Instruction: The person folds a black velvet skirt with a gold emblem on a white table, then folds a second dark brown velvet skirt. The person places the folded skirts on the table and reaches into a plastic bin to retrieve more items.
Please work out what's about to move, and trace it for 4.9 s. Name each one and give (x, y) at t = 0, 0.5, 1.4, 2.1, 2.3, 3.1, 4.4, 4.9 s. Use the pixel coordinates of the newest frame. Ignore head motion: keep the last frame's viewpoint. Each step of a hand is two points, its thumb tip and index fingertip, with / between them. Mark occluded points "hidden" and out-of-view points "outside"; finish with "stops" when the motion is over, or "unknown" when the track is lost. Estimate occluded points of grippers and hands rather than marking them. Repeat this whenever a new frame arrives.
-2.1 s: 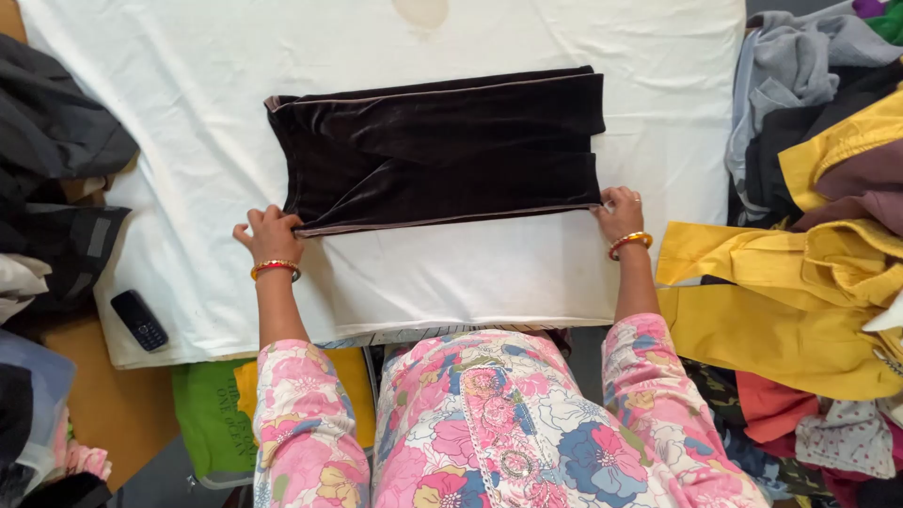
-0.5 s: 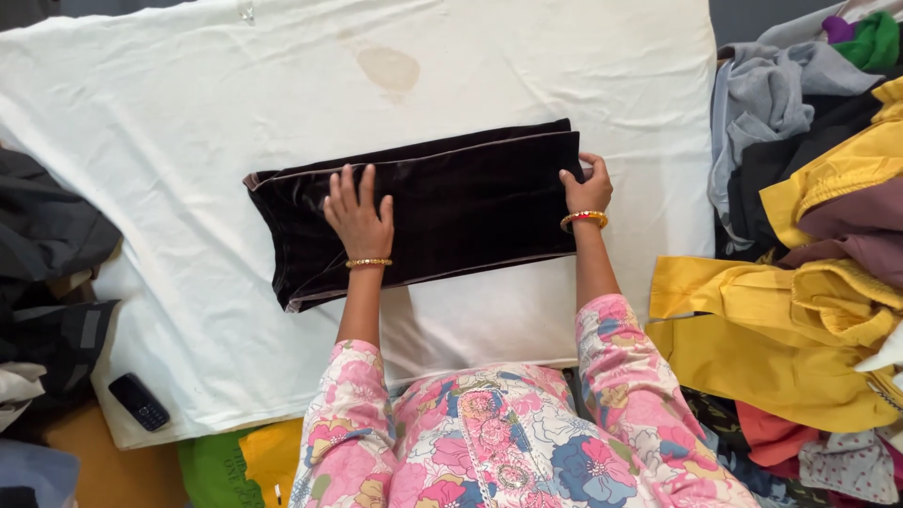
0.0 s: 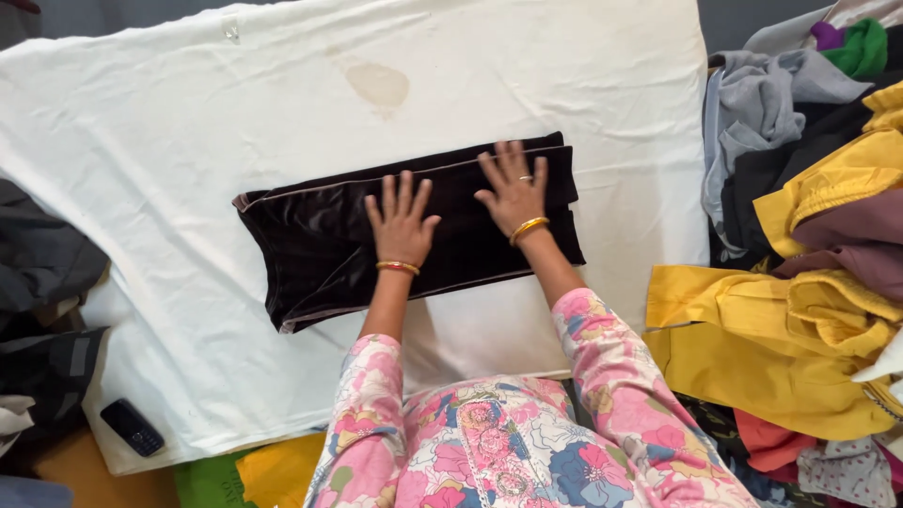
black velvet skirt with gold emblem: (416, 233) (411, 229) (367, 237) (359, 268) (369, 256) (347, 263) (354, 265) (348, 258)
left hand: (436, 215)/(424, 178) (412, 209)/(399, 175) (429, 219)/(445, 205) (319, 262)/(333, 233) (280, 277)/(303, 245) (264, 304)/(267, 273) (327, 319)/(284, 327) (319, 316)/(287, 317)
right hand: (476, 196)/(478, 156) (515, 181)/(534, 141) (433, 251)/(428, 210) (323, 319)/(314, 257) (306, 298)/(297, 252) (325, 299)/(293, 278) (300, 248)/(281, 237) (275, 209)/(258, 206)

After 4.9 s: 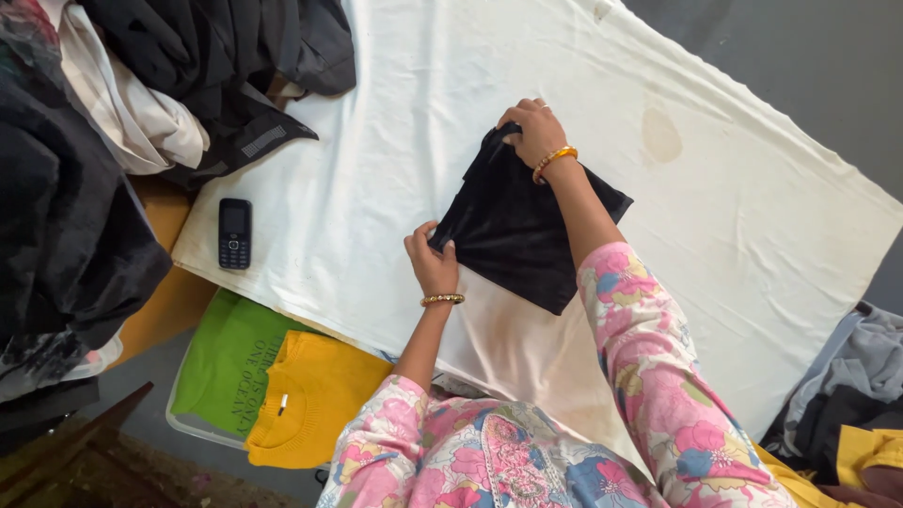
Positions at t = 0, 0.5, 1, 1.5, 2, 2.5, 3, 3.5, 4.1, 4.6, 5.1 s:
black velvet skirt with gold emblem: (525, 223) (528, 225) (665, 202) (595, 242) (577, 235) (578, 238) (578, 237) (578, 238) (595, 236) (612, 233) (607, 231)
left hand: (454, 244)/(435, 222) (460, 240)/(450, 221) (569, 181)/(588, 165) (501, 294)/(514, 292) (505, 243)/(504, 247) (504, 239)/(495, 258) (506, 249)/(495, 258) (508, 261)/(495, 255) (552, 152)/(560, 152) (598, 125)/(588, 140) (585, 140)/(576, 141)
right hand: (508, 141)/(501, 127) (542, 167)/(528, 136) (761, 225)/(778, 198) (612, 352)/(603, 334) (602, 294)/(602, 296) (619, 299)/(610, 306) (610, 302)/(609, 312) (609, 307)/(611, 313) (702, 229)/(693, 225) (714, 197)/(709, 202) (698, 205)/(714, 199)

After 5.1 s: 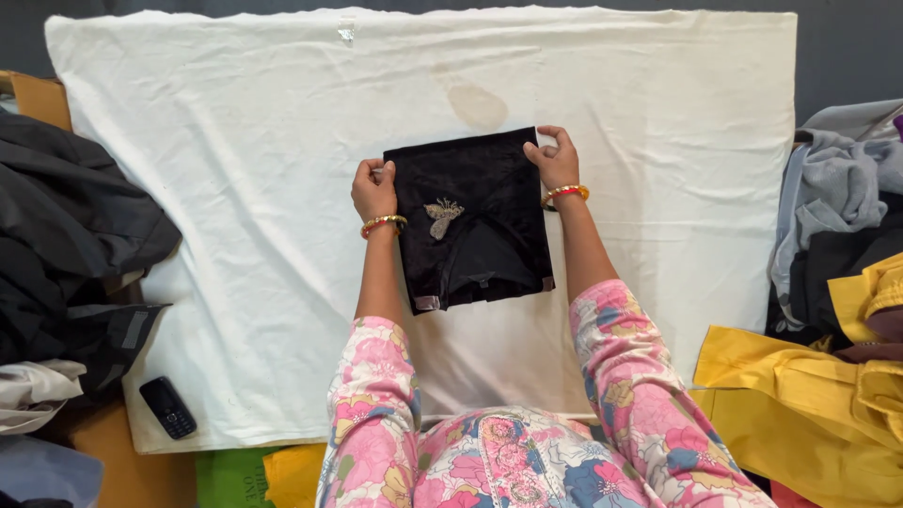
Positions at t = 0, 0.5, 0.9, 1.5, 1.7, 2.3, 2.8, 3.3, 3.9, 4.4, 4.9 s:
black velvet skirt with gold emblem: (468, 219) (462, 224) (460, 233) (461, 234) (464, 234) (460, 235) (451, 263) (377, 229) (306, 100) (314, 94) (248, 124)
left hand: (391, 163)/(387, 168) (418, 287)/(399, 268) (418, 279)/(407, 262) (451, 287)/(440, 254) (411, 290)/(393, 268) (424, 297)/(410, 282) (405, 311)/(399, 294) (288, 248)/(296, 226) (264, 160)/(250, 147) (263, 157)/(242, 145) outside
right hand: (526, 145)/(538, 130) (531, 271)/(537, 256) (527, 269)/(547, 244) (484, 292)/(500, 250) (530, 274)/(547, 250) (529, 269)/(516, 261) (511, 307)/(500, 276) (457, 222)/(442, 198) (380, 158)/(387, 136) (393, 154)/(402, 141) (443, 245)/(440, 231)

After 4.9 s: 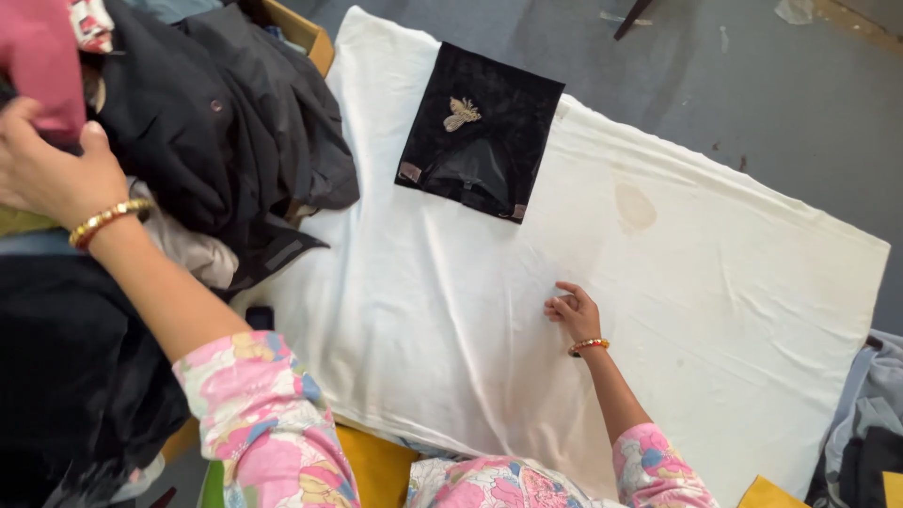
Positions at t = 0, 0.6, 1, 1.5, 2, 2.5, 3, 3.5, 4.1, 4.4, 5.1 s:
dark brown velvet skirt: (82, 360) (15, 377) (168, 356) (647, 358) (637, 349) (682, 350) (627, 338) (715, 295) (613, 321) stops
left hand: (86, 145)/(25, 128) (61, 321)/outside (333, 339)/(307, 321) (566, 415)/(570, 386) (571, 319)/(547, 307) (479, 280)/(493, 283) (458, 341)/(452, 340) (603, 210)/(584, 212) (398, 317)/(397, 300) (449, 298)/(432, 276) (435, 301)/(431, 282)
right hand: (555, 297)/(555, 284) (544, 348)/(544, 333) (576, 374)/(574, 358) (719, 411)/(728, 404) (621, 403)/(622, 381) (902, 464)/outside (693, 431)/(710, 392) outside (737, 457)/(731, 444) (769, 413)/(802, 426) (763, 386)/(789, 388)

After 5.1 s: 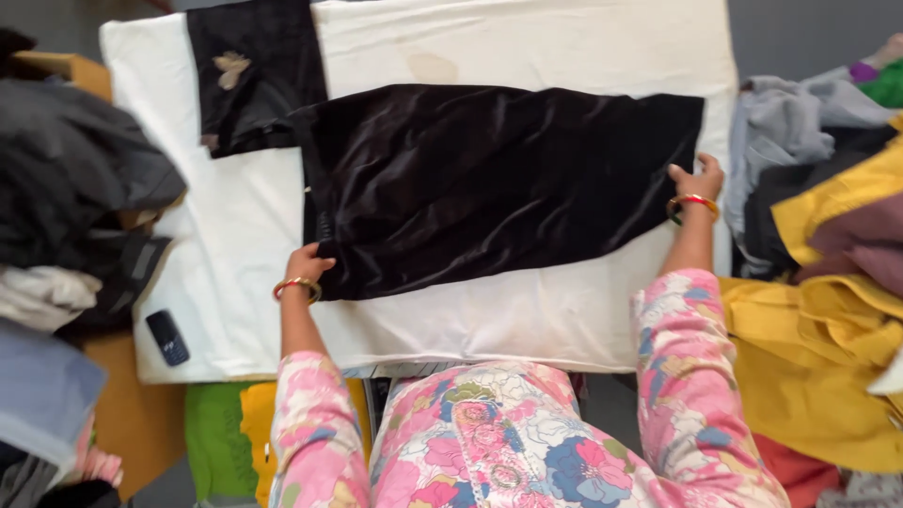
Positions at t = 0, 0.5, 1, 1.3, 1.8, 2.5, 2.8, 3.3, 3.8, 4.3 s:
dark brown velvet skirt: (494, 183) (507, 173) (489, 176) (477, 162) (484, 58) (457, 161) (498, 32) (484, 136) (472, 137) (472, 158)
left hand: (333, 257)/(326, 244) (324, 228)/(328, 230) (313, 256)/(311, 253) (308, 229)/(304, 225) (137, 112)/(129, 98) (89, 90)/(88, 96) (31, 40)/(14, 30) (249, 241)/(239, 237) (279, 231)/(273, 240) (302, 263)/(303, 273)
right hand: (673, 166)/(698, 155) (721, 139)/(729, 142) (683, 204)/(694, 180) (636, 192)/(646, 188) (882, 53)/(890, 62) outside outside (729, 201)/(741, 174) (714, 192)/(721, 189) (675, 208)/(690, 201)

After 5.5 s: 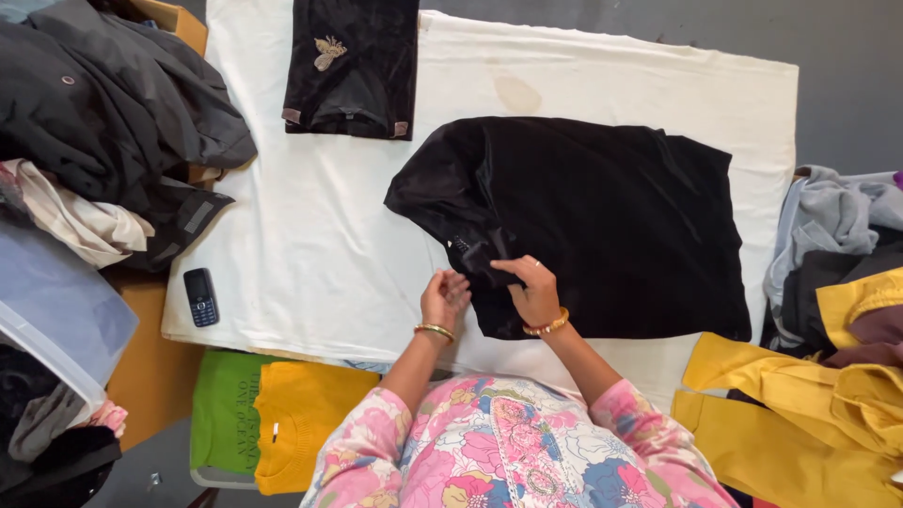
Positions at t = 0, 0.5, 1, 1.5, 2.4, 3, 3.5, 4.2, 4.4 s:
dark brown velvet skirt: (586, 226) (576, 236) (611, 230) (440, 284) (441, 240) (422, 251) (441, 234) (542, 138) (529, 177)
left hand: (442, 270)/(452, 270) (422, 208)/(423, 191) (480, 292)/(469, 258) (216, 298)/(210, 287) (206, 256)/(183, 249) (211, 251)/(188, 242) (158, 227)/(147, 224) (245, 140)/(223, 131) (276, 189)/(274, 186)
right hand: (512, 284)/(495, 263) (483, 345)/(466, 336) (472, 297)/(473, 268) (527, 297)/(520, 269) (660, 225)/(651, 214) (632, 285)/(634, 274) (751, 252)/(758, 242) (882, 214)/outside (782, 269)/(791, 251)

